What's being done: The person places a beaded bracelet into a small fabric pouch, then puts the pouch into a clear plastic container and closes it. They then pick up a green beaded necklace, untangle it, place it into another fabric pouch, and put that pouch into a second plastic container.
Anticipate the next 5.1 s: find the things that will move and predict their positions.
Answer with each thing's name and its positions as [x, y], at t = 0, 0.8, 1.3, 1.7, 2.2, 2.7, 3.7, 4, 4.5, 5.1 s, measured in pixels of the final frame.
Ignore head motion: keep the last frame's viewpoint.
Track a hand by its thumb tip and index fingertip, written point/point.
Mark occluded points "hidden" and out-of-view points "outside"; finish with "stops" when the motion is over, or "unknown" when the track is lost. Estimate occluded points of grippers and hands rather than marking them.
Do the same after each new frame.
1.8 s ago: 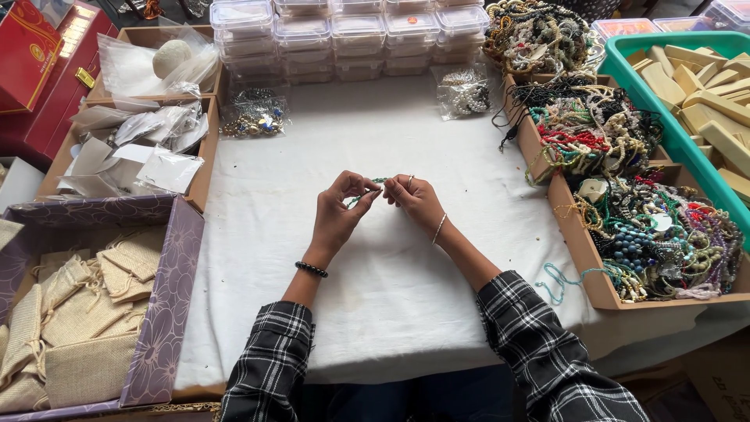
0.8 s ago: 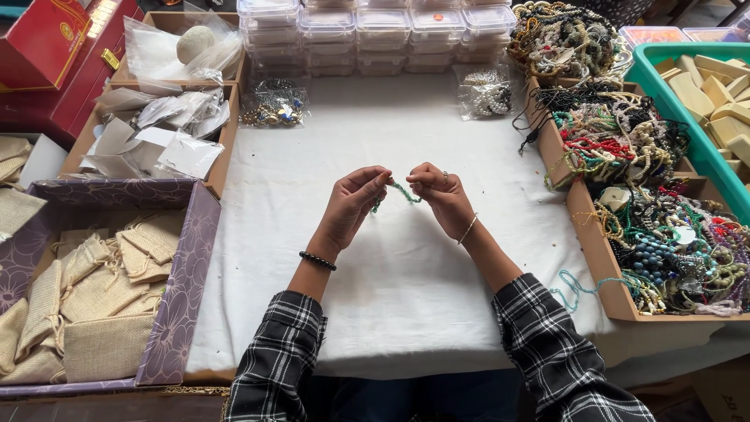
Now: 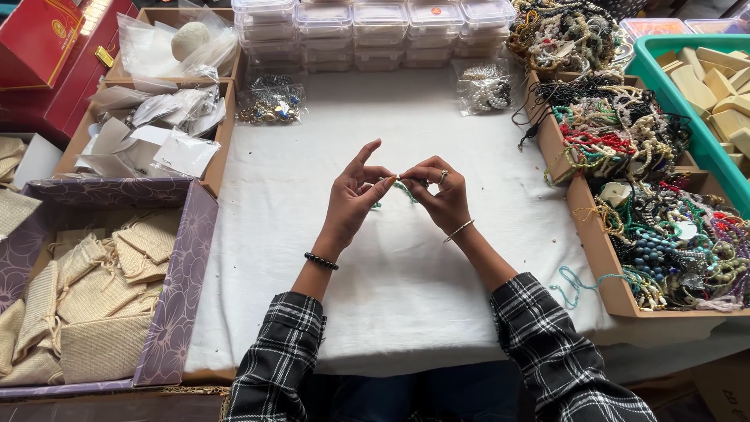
green beaded necklace: [398, 189] [400, 189] [396, 197] [395, 194] [393, 194] [394, 194] [392, 190] [387, 189] [382, 207] [401, 197]
left hand: [393, 182]/[379, 142] [394, 184]/[387, 148] [401, 191]/[404, 163] [396, 187]/[397, 158] [396, 186]/[394, 157] [399, 187]/[392, 158] [398, 182]/[387, 164] [398, 186]/[395, 169] [396, 185]/[401, 189] [403, 198]/[403, 189]
right hand: [404, 182]/[402, 175] [406, 177]/[401, 179] [409, 174]/[402, 186] [410, 171]/[400, 181] [409, 172]/[403, 183] [410, 169]/[404, 190] [406, 176]/[403, 184] [410, 173]/[404, 191] [403, 189]/[410, 187] [413, 195]/[420, 188]

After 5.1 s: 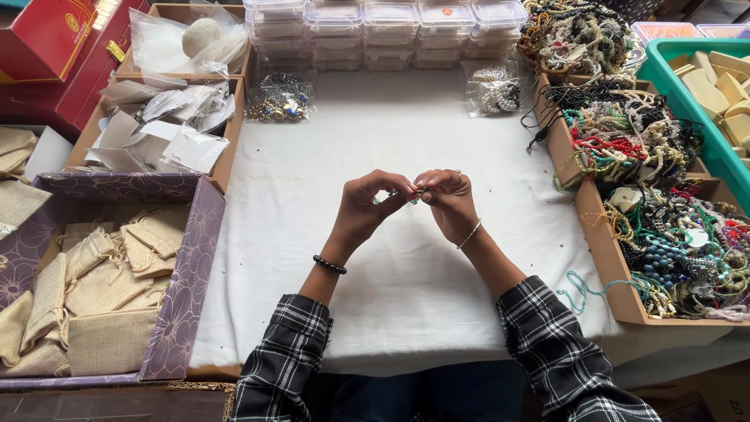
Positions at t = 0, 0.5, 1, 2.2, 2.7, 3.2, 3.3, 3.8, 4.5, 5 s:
green beaded necklace: [408, 197] [429, 203] [403, 211] [415, 214] [417, 212] [421, 179] [417, 191] [415, 212] [405, 210] [394, 208]
left hand: [410, 198]/[411, 189] [422, 213]/[425, 200] [422, 210]/[419, 205] [423, 204]/[424, 192] [421, 196]/[423, 190] [418, 196]/[424, 176] [426, 203]/[430, 177] [425, 203]/[424, 187] [407, 184]/[402, 181] [392, 173]/[388, 170]
right hand: [420, 196]/[427, 188] [433, 202]/[453, 197] [434, 208]/[444, 196] [430, 193]/[453, 197] [424, 193]/[448, 189] [432, 180]/[437, 164] [436, 179]/[443, 167] [433, 191]/[426, 176] [431, 177]/[423, 177] [405, 195]/[398, 179]

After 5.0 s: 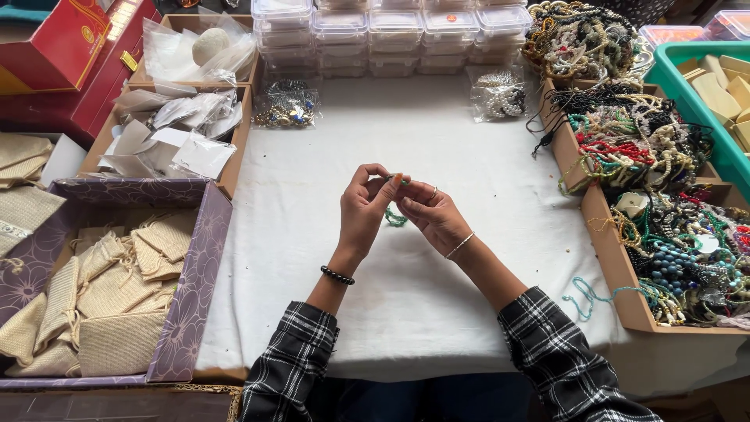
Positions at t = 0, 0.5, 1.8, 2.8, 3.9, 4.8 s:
green beaded necklace: [396, 213] [423, 191] [433, 212] [417, 212] [406, 199] [407, 224]
left hand: [393, 178]/[389, 176] [420, 214]/[419, 207] [385, 184]/[377, 208] [341, 159]/[350, 188] [336, 159]/[356, 180] [388, 197]/[386, 210]
right hand: [407, 200]/[400, 184] [429, 195]/[429, 178] [534, 212]/[503, 218] [500, 242]/[412, 196] [472, 221]/[410, 153] [446, 240]/[381, 191]

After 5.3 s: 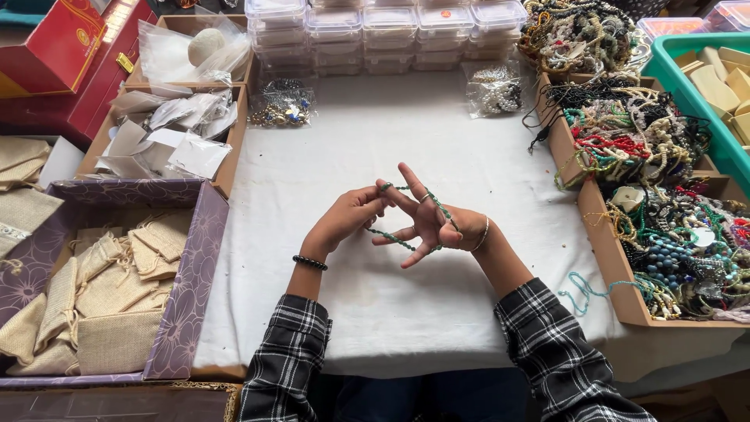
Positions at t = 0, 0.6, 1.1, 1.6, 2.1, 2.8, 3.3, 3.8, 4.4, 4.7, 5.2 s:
green beaded necklace: [410, 213] [417, 213] [428, 223] [430, 211] [417, 206] [421, 202] [415, 207] [406, 207] [309, 178] [325, 178] [332, 183]
left hand: [387, 201]/[391, 208] [389, 195]/[383, 187] [381, 189]/[385, 184] [402, 205]/[417, 202] [367, 180]/[376, 190] [391, 197]/[392, 194] [391, 210]/[385, 186] [372, 198]/[372, 186] [284, 175]/[279, 168] [363, 178]/[371, 168] [400, 199]/[405, 194]
right hand: [451, 229]/[398, 163] [454, 219]/[397, 169] [492, 213]/[397, 190] [522, 194]/[421, 145] [508, 190]/[417, 145] [412, 195]/[401, 154] [416, 182]/[400, 179] [406, 197]/[396, 169] [439, 174]/[408, 173] [462, 152]/[403, 175] [459, 164]/[391, 181]

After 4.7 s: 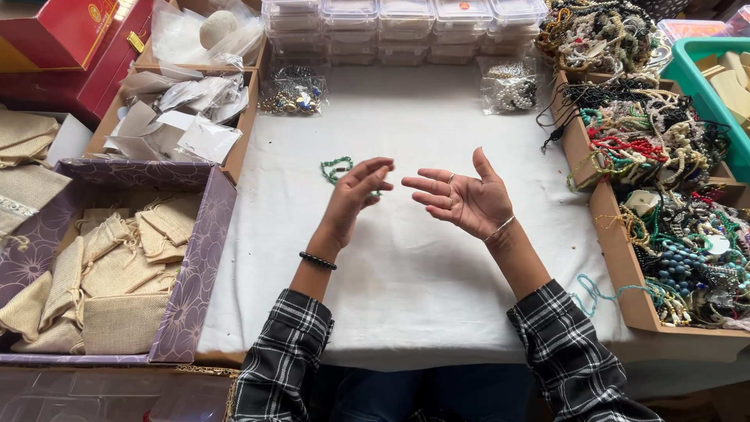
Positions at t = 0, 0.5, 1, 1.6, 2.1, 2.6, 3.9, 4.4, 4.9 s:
green beaded necklace: [337, 170] [345, 175] [351, 179] [415, 187] [428, 216] [408, 209] [434, 203] [430, 204] [432, 196]
left hand: [376, 171]/[384, 162] [412, 194]/[417, 190] [409, 191]/[397, 166] [364, 182]/[369, 183] [377, 168]/[414, 211] [383, 170]/[412, 190] [416, 211]/[414, 206] unknown
right hand: [477, 150]/[416, 170] [473, 162]/[404, 176] [409, 205]/[404, 177] [464, 163]/[458, 175] [427, 193]/[427, 191] [418, 208]/[414, 198] [439, 198]/[429, 171] [437, 199]/[428, 173] [441, 193]/[431, 167]

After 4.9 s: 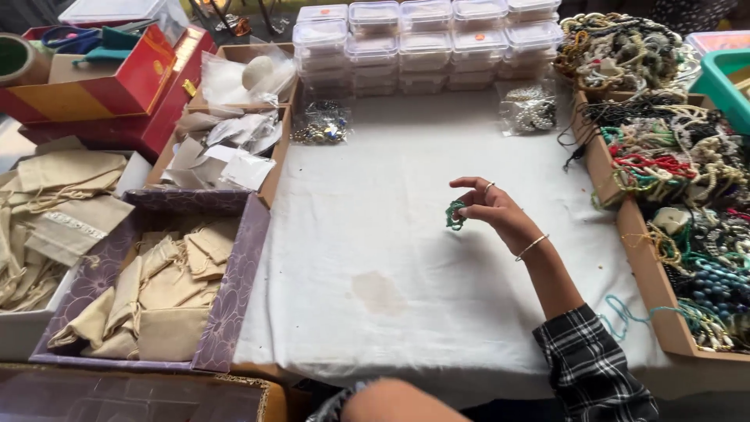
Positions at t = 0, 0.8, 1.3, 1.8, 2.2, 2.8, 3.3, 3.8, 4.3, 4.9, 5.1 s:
green beaded necklace: [455, 215] [444, 212] [448, 200] [466, 201] [461, 198] [459, 207] [471, 227] [435, 209] [453, 229] [428, 199] [441, 205]
left hand: outside [431, 208]/[425, 186] [418, 203]/[408, 178] [433, 213]/[432, 184] [424, 200]/[416, 189] [415, 197]/[426, 200] [433, 194]/[465, 231] [405, 186]/[434, 191] [427, 196]/[459, 233] [392, 181]/[429, 181] [411, 191]/[442, 195]
right hand: [463, 212]/[453, 187] [462, 210]/[460, 194] [494, 180]/[495, 185] [514, 169]/[509, 186] [518, 174]/[494, 165] [509, 175]/[487, 188] [493, 187]/[474, 200] [456, 235]/[450, 227] [456, 216]/[447, 209] [445, 227]/[446, 221] [450, 219]/[452, 213]

